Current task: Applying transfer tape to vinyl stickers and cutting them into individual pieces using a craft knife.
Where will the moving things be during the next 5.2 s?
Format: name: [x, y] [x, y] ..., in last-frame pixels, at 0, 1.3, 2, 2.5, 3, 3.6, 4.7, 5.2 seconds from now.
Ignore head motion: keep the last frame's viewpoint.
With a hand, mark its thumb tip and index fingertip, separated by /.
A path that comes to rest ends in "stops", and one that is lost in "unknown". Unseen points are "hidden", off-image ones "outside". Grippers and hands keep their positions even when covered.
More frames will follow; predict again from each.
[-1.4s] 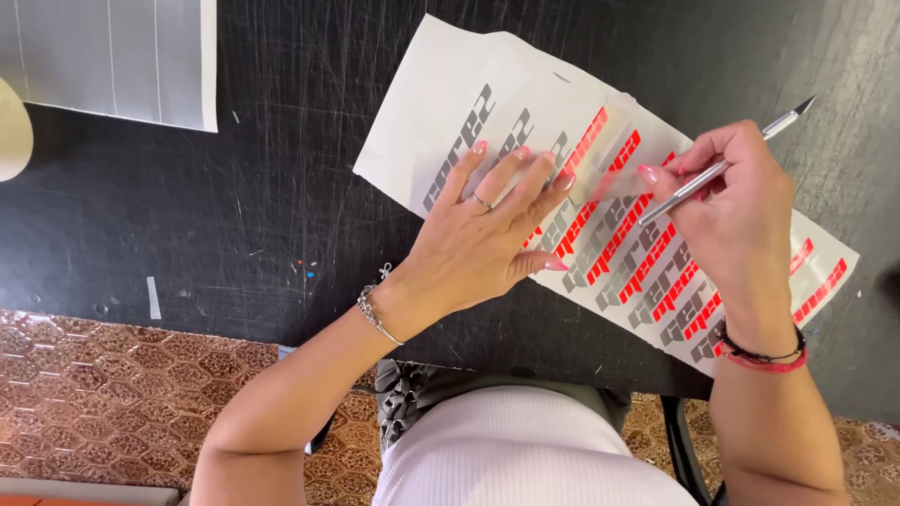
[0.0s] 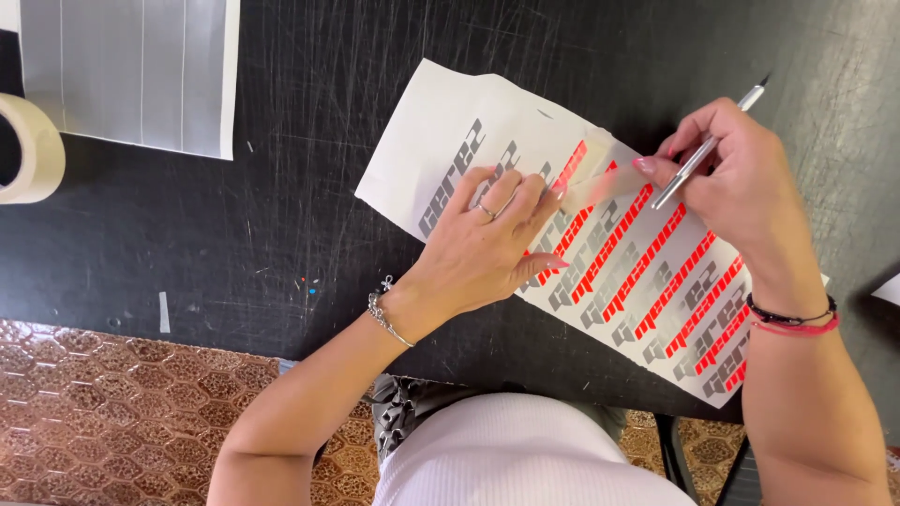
silver craft knife: [710, 143] [731, 138] [734, 139] [733, 140] [736, 140] [743, 140] [769, 99] [775, 92]
strip of transfer tape: [602, 187] [612, 182] [617, 183] [619, 183] [622, 182] [637, 175] [645, 136] [651, 134]
left hand: [571, 263]/[553, 188] [564, 249]/[555, 187] [559, 246]/[548, 189] [565, 247]/[551, 180] [580, 254]/[561, 172] [577, 250]/[556, 171] [576, 251]/[558, 173] [574, 220]/[577, 161]
right hand: [642, 164]/[672, 159] [664, 160]/[693, 151] [673, 167]/[705, 155] [674, 173]/[698, 166] [679, 175]/[701, 164] [696, 175]/[720, 153] [696, 107]/[749, 106] [696, 111]/[751, 104]

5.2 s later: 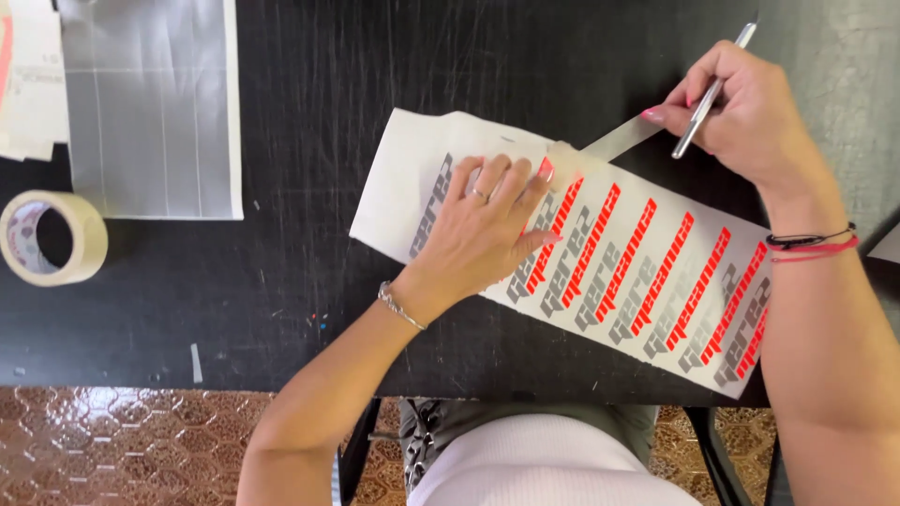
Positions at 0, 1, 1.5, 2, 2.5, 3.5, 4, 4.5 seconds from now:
silver craft knife: [714, 89] [744, 74] [736, 80] [740, 79] [791, 61] [806, 57] [813, 45] [810, 47]
strip of transfer tape: [613, 143] [620, 142] [617, 150] [622, 146] [646, 124] [723, 30] [713, 30] [713, 34]
left hand: [554, 231]/[544, 177] [554, 232]/[538, 175] [558, 233]/[542, 158] [558, 230]/[532, 175] [556, 228]/[534, 174] [394, 49]/[445, 96] outside unknown
right hand: [649, 117]/[696, 102] [680, 105]/[728, 86] [671, 114]/[720, 92] [677, 113]/[723, 91] [717, 86]/[766, 70] [766, 36]/[788, 27] [749, 37]/[782, 27] [742, 46]/[770, 33]

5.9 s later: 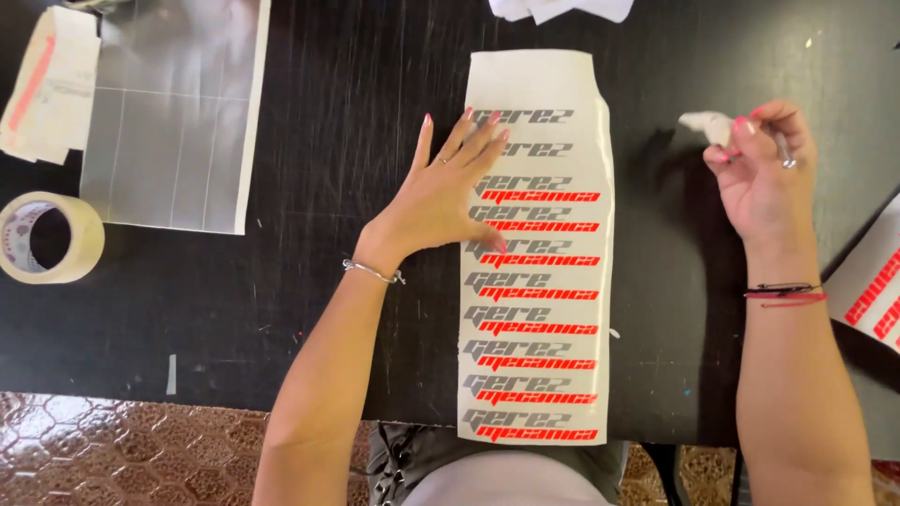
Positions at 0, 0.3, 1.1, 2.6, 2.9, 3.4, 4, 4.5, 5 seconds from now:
silver craft knife: [782, 146] [790, 145] [653, 420] [844, 347] outside [697, 379] [721, 417] [713, 400] [762, 406]
strip of transfer tape: [709, 126] [708, 125] [573, 344] [481, 311] [513, 299] [636, 354] [625, 375] [641, 380] [649, 349]
sheet of red "mecanica" stickers: [872, 281] [872, 281] [872, 281] [717, 234] [824, 244] stops
left hand: [517, 240]/[502, 126] [389, 97]/[394, 84] [573, 366]/[576, 357] [465, 305]/[449, 300] [496, 299]/[481, 284] [624, 368]/[628, 347] [608, 355]/[601, 350] [649, 364]/[645, 359] [652, 344]/[630, 314]
right hand: [740, 120]/[760, 120] [740, 123]/[759, 123] [628, 389]/[611, 370] [827, 317]/[796, 317] outside [652, 380]/[643, 337] [656, 418]/[664, 410] [661, 394]/[653, 354] [701, 369]/[710, 372]

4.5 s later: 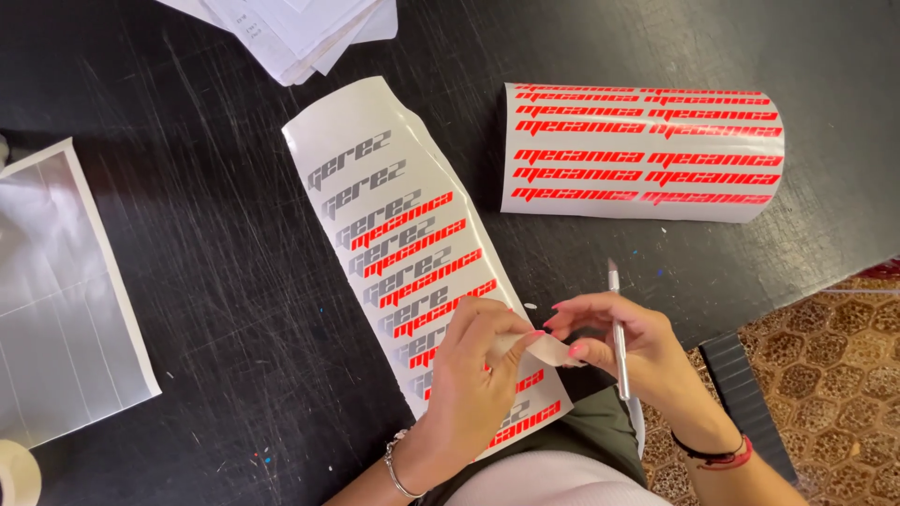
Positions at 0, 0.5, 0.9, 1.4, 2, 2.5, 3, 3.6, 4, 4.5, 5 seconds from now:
silver craft knife: [619, 332] [655, 318] [628, 348] [621, 310] [719, 300] [673, 213] [669, 216] [665, 214] [664, 212] [612, 241] [620, 256]
strip of transfer tape: [546, 349] [541, 316] [535, 342] [551, 325] [592, 275] [574, 206] [571, 211] [567, 209] [565, 207] stops
left hand: [536, 334]/[530, 332] [534, 313]/[510, 294] [544, 316]/[534, 319] [543, 320]/[534, 321] [521, 278]/[525, 269] [520, 196]/[532, 174] [517, 202]/[521, 190] [513, 197]/[512, 193] [508, 194]/[512, 193] [512, 192]/[510, 194] [507, 203]/[512, 194]
right hand: [571, 351]/[557, 314] [595, 309]/[602, 309] [588, 371]/[589, 378] [562, 337]/[569, 293] [672, 270]/[675, 280] [634, 205]/[644, 200] [623, 206]/[641, 216] [623, 205]/[637, 165] [623, 203]/[638, 163] [598, 214]/[574, 211] [626, 233]/[599, 208]

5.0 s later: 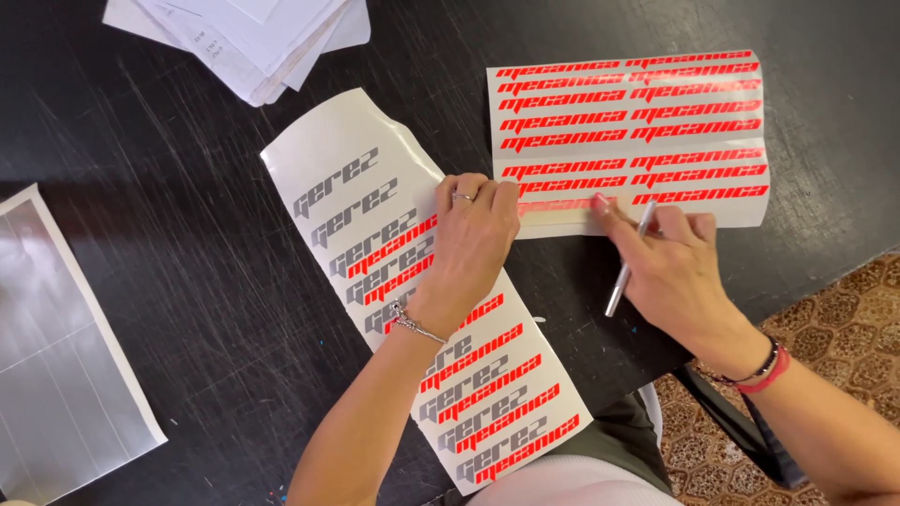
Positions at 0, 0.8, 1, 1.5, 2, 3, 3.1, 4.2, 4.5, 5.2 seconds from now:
silver craft knife: [630, 259] [707, 224] [697, 215] [685, 216] [686, 216] [689, 214] [688, 216] [688, 192] [706, 156] [711, 162]
strip of transfer tape: [562, 211] [593, 212] [602, 210] [608, 212] [582, 214] [592, 211] [600, 213] [605, 210] [631, 197] [636, 196]
sheet of red "mecanica" stickers: [627, 142] [627, 142] [627, 142] [627, 142] [627, 142] [627, 142] [627, 142] [610, 126] [621, 118] [615, 120]
left hand: [506, 210]/[511, 202] [543, 226]/[556, 211] [589, 250]/[589, 212] [609, 249]/[600, 208] [548, 250]/[543, 216] [598, 268]/[581, 209] [621, 262]/[605, 207] [633, 268]/[613, 194] [640, 258]/[626, 193] [621, 220]/[638, 183]
right hand: [635, 233]/[605, 210] [655, 203]/[658, 186] [647, 203]/[667, 189] [631, 206]/[656, 196] [637, 206]/[659, 195] [635, 204]/[660, 192] [632, 205]/[659, 194] [635, 197]/[651, 193] [667, 158]/[679, 156] [663, 153]/[673, 149]

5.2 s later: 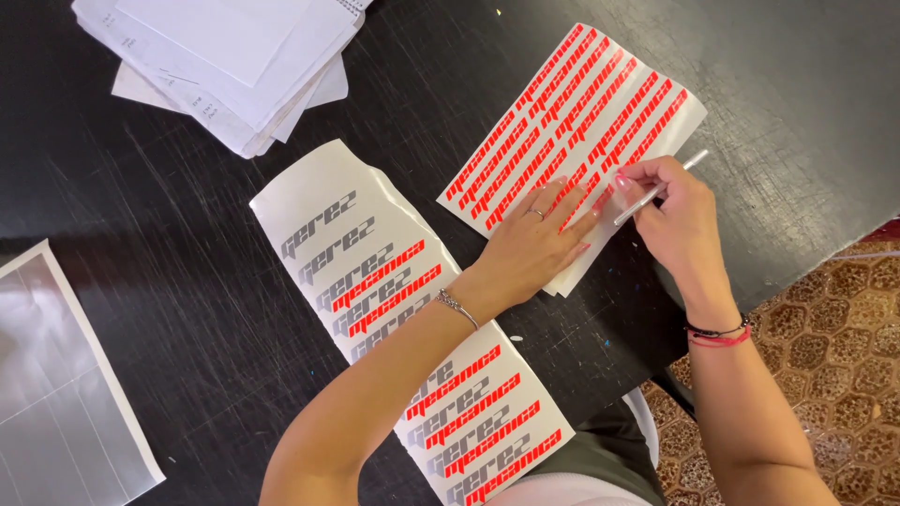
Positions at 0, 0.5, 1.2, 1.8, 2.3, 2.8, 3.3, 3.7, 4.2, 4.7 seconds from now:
silver craft knife: [661, 187] [667, 185] [666, 195] [662, 194] [662, 196] [677, 189] [671, 189] [680, 183] [671, 186] [694, 192]
left hand: [587, 244]/[599, 208] [583, 252]/[575, 227] [578, 281]/[580, 230] [599, 262]/[601, 205] [603, 287]/[578, 227] [588, 307]/[567, 245] [598, 289]/[581, 225] [582, 319]/[534, 276] [579, 327]/[552, 267] [576, 323]/[554, 265]
right hand: [617, 181]/[626, 177] [626, 173]/[624, 179] [628, 182]/[629, 188] [625, 181]/[629, 186] [630, 180]/[628, 185] [638, 173]/[637, 182] [627, 179]/[632, 183] [637, 170]/[638, 177] [626, 173]/[633, 186] [628, 184]/[606, 175]

